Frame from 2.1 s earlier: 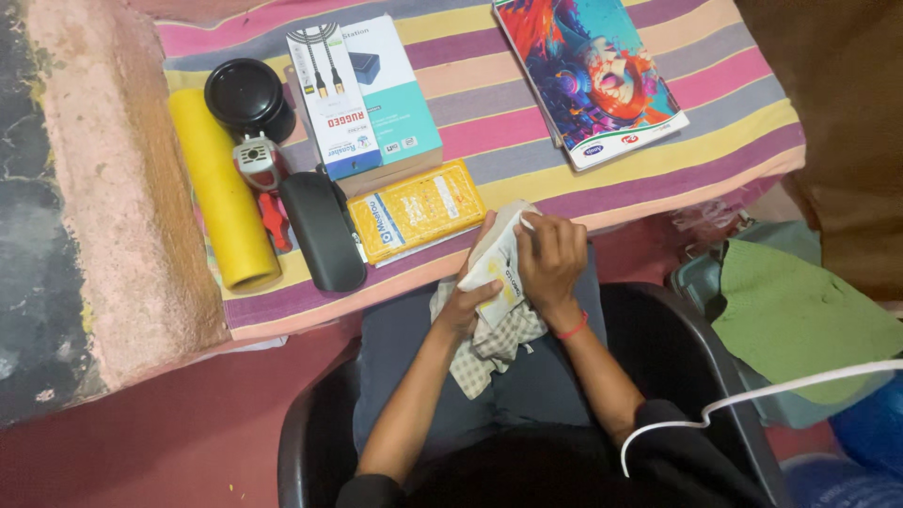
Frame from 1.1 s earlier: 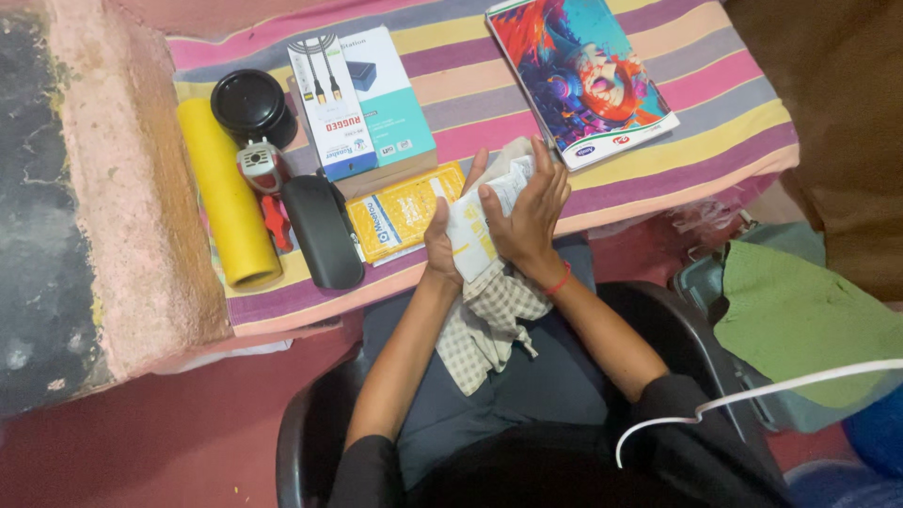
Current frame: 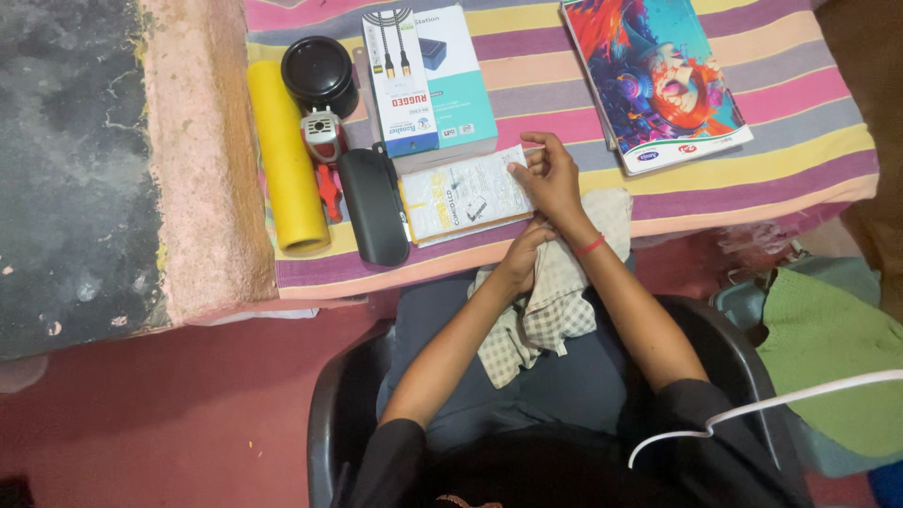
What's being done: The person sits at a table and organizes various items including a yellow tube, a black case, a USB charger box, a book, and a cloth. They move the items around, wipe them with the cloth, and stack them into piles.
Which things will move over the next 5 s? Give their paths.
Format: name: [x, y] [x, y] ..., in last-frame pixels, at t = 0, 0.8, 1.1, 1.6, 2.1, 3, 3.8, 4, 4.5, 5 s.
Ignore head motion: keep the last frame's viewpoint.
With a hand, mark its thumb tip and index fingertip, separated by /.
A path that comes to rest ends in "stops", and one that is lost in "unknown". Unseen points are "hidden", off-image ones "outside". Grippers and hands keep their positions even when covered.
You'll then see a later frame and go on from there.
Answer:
white LCD packet: [466, 193] [489, 196] [489, 196] [468, 200] [481, 196] stops
beige checked cloth: [547, 296] [575, 277] [620, 275] [613, 279] [591, 293] stops
colorful illustrated notebook: [655, 76] [655, 76] [655, 76] [655, 76] [656, 69] [613, 84] [652, 94] [705, 87] stops
purple Engineering Chemistry book: hidden hidden hidden hidden hidden [647, 59] [644, 76] [637, 78] [643, 75] [699, 55]
left hand: [555, 236]/[563, 204] [578, 207]/[592, 159] [625, 200]/[637, 173] [537, 213]/[539, 205] [607, 252]/[610, 212] [588, 214]/[564, 160] [599, 230]/[596, 189] [595, 239]/[597, 203] [595, 244]/[600, 218] [593, 247]/[598, 213]
right hand: [513, 169]/[524, 139] [597, 217]/[603, 177] [702, 183]/[698, 178] [697, 176]/[691, 181] [679, 138]/[735, 111] [642, 112]/[646, 111] [643, 125]/[691, 110] [645, 133]/[664, 141] [629, 135]/[670, 136] [743, 62]/[777, 58]

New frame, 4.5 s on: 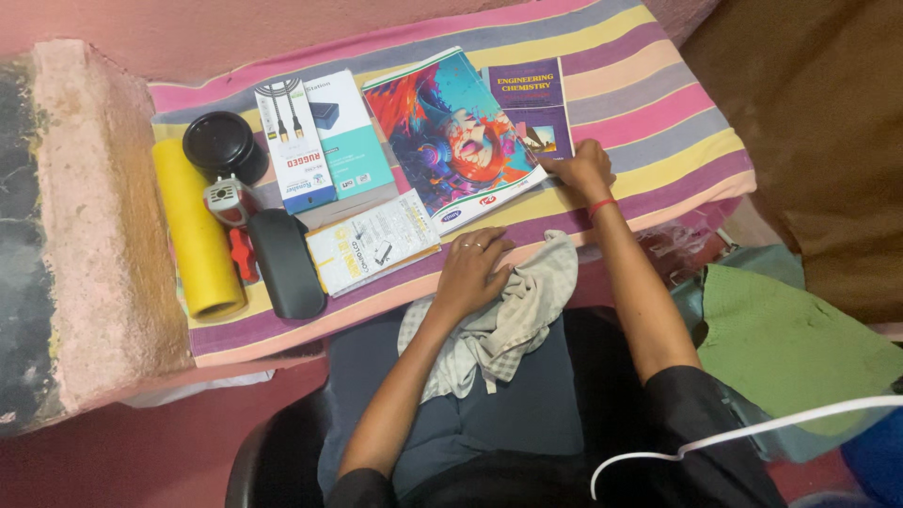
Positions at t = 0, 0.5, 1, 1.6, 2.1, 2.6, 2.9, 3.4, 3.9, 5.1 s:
beige checked cloth: [501, 319] [501, 319] [501, 319] [501, 319] [501, 319] [501, 319] [501, 319] [501, 319] [482, 328] [480, 341]
colorful illustrated notebook: [454, 138] [454, 138] [454, 138] [413, 144] [412, 155] stops
purple Engineering Chemistry book: [533, 110] [570, 90] [479, 125] [475, 134] [485, 138] [483, 141] [483, 136] [463, 131] stops
white and blue Rugged cable box: [293, 141] [293, 141] [293, 141] [293, 141] [293, 141] [293, 141] [293, 141] [293, 141] [293, 141] [252, 153]
left hand: [510, 269]/[510, 244] [510, 272]/[510, 239] [512, 274]/[500, 230] [513, 276]/[505, 232] [511, 274]/[506, 236] [511, 273]/[506, 238] [510, 271]/[505, 238] [507, 271]/[504, 239] [357, 175]/[299, 150] [294, 160]/[204, 142]
right hand: [534, 163]/[573, 160] [611, 91]/[637, 84] [532, 129]/[539, 137] [512, 170]/[518, 170] [525, 170]/[526, 168] [529, 175]/[535, 183] [530, 163]/[534, 177] [534, 176]/[523, 172] [531, 224]/[560, 223] [603, 284]/[591, 278]

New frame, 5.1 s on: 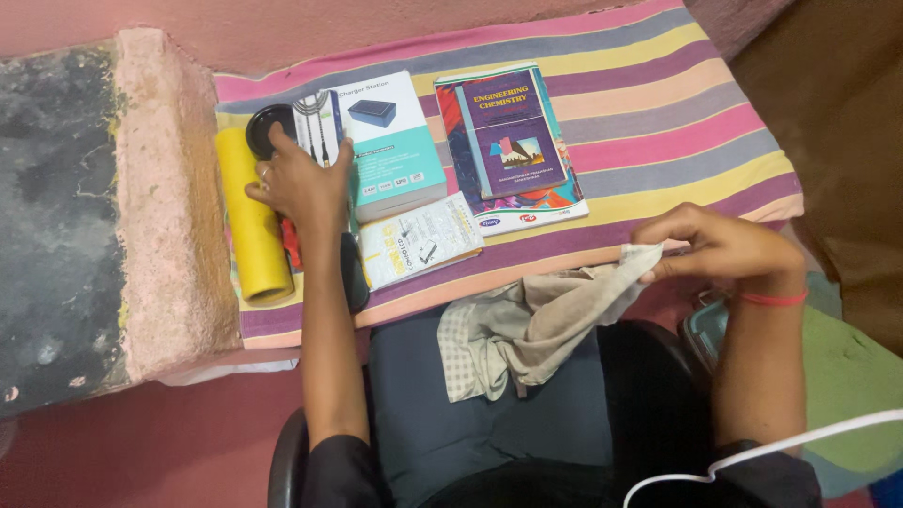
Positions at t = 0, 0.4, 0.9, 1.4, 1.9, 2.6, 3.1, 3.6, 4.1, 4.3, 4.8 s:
beige checked cloth: [536, 317] [577, 235] [542, 273] [544, 272] [547, 271] [552, 272] [554, 239] [578, 241] [575, 243] [568, 247] [582, 256]
white and blue Rugged cable box: [319, 134] [517, 240] [472, 226] [469, 229] [470, 231] [457, 267] [524, 276] [512, 287] [502, 288] [507, 287] [510, 282]
left hand: [350, 145]/[271, 123] [500, 220]/[521, 205] [433, 226]/[484, 211] [425, 228]/[487, 211] [426, 229]/[483, 209] [413, 266]/[481, 226] [499, 260]/[516, 228] [449, 254]/[497, 201] [436, 264]/[488, 218] [447, 269]/[495, 222] [452, 261]/[494, 213]
right hand: [649, 280]/[636, 275] [578, 169]/[577, 162] [481, 314]/[470, 302] [471, 320]/[467, 311] [470, 323]/[473, 316] [498, 337]/[493, 324] [553, 247]/[561, 234] [598, 212]/[600, 203] [589, 225]/[589, 207] [575, 233]/[572, 220] [508, 286]/[495, 262]

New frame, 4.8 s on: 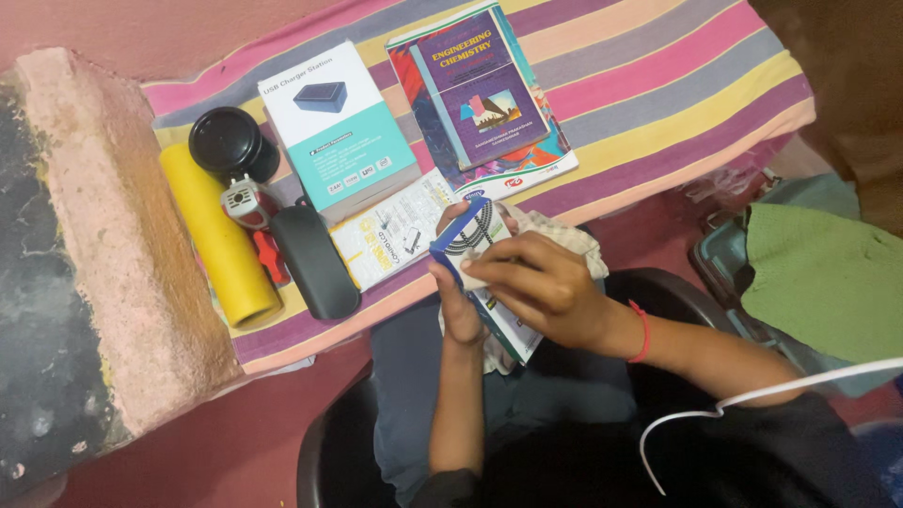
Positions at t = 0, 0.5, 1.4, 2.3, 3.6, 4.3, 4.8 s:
beige checked cloth: [564, 247] [525, 261] [528, 260] [532, 268] [516, 321] stops
white and blue Rugged cable box: [491, 282] [403, 273] [420, 298] [419, 289] [416, 302] [525, 45] [516, 48]
left hand: [425, 266]/[464, 202] [315, 277]/[334, 220] [335, 299]/[353, 238] [342, 267]/[372, 213] [336, 293]/[353, 228] [471, 230]/[449, 200] [395, 192]/[306, 183]
right hand: [490, 284]/[471, 263] [464, 350]/[443, 338] [455, 321]/[449, 305] [469, 337]/[453, 325] [487, 331]/[455, 272] [577, 78]/[586, 70] [566, 93]/[583, 70]

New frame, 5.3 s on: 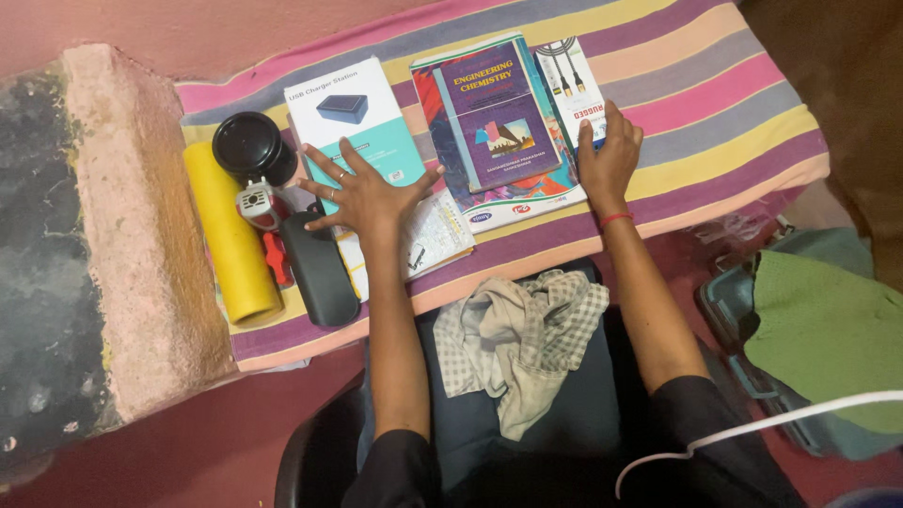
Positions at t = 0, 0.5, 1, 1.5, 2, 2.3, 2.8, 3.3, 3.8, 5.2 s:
white LCD packet: [430, 237] [430, 237] [430, 237] [430, 237] [430, 237] [430, 237] [430, 237] [430, 237] [430, 237] [357, 221]
white and teal USB charger box: [356, 133] [330, 126] [428, 170] [500, 196] [758, 60] [629, 81] [611, 72] [580, 63] [562, 67] [562, 67]
left hand: [438, 176]/[338, 143] [422, 168]/[305, 134] [525, 254]/[402, 207] [564, 289]/[477, 218] [555, 278]/[539, 238] [547, 272]/[538, 257] [548, 273]/[541, 259] [552, 273]/[545, 258] [549, 274]/[540, 260] [484, 303]/[477, 291]
right hand: [585, 123]/[611, 100] [584, 124]/[609, 101] [598, 117]/[631, 101] [538, 207]/[593, 96] [731, 96]/[891, 73] [620, 125]/[739, 92] [587, 137]/[655, 89] [594, 118]/[600, 88] [622, 125]/[638, 94] [438, 261]/[402, 177]

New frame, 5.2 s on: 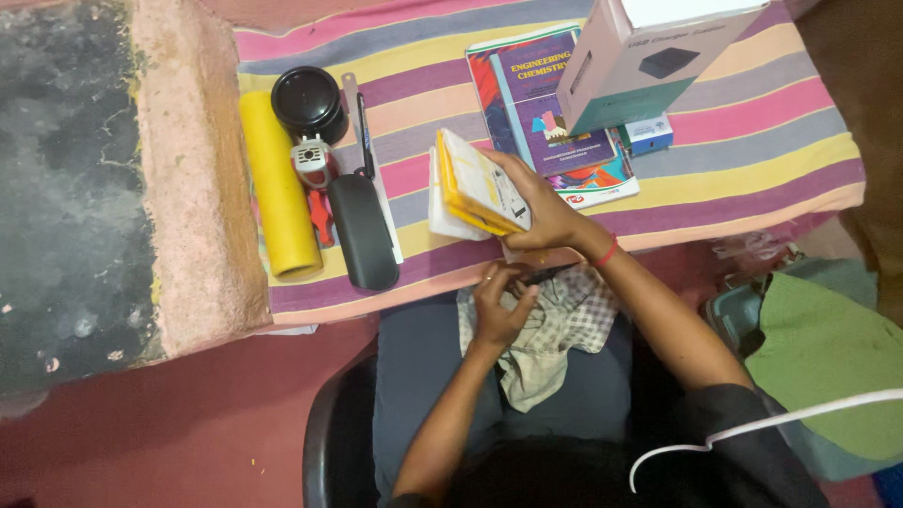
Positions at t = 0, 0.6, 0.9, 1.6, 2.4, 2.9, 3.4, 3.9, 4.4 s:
white LCD packet: [490, 183] [475, 249] [486, 245] [513, 214] [556, 211] [533, 232] [494, 268] [466, 268] [472, 269]
beige checked cloth: [543, 332] [543, 332] [543, 332] [562, 394] [498, 264] [562, 285] [532, 271] [486, 334] [619, 433]
stack of yellow packets: [468, 198] [436, 238] [438, 243] [506, 213] [519, 193] stops
left hand: [536, 290]/[529, 278] [429, 262]/[450, 222] [431, 252]/[451, 217] [496, 207]/[443, 166] [482, 209]/[491, 188] [487, 205]/[478, 200] [502, 208]/[504, 198] [462, 206]/[465, 209] [459, 202]/[468, 206]
right hand: [503, 242]/[482, 153] [502, 313]/[537, 229] [562, 304]/[608, 256] [651, 442]/[637, 405] [472, 229]/[472, 183] [613, 266]/[630, 232] [544, 246]/[543, 201] [451, 355]/[448, 317] [635, 415]/[620, 372]

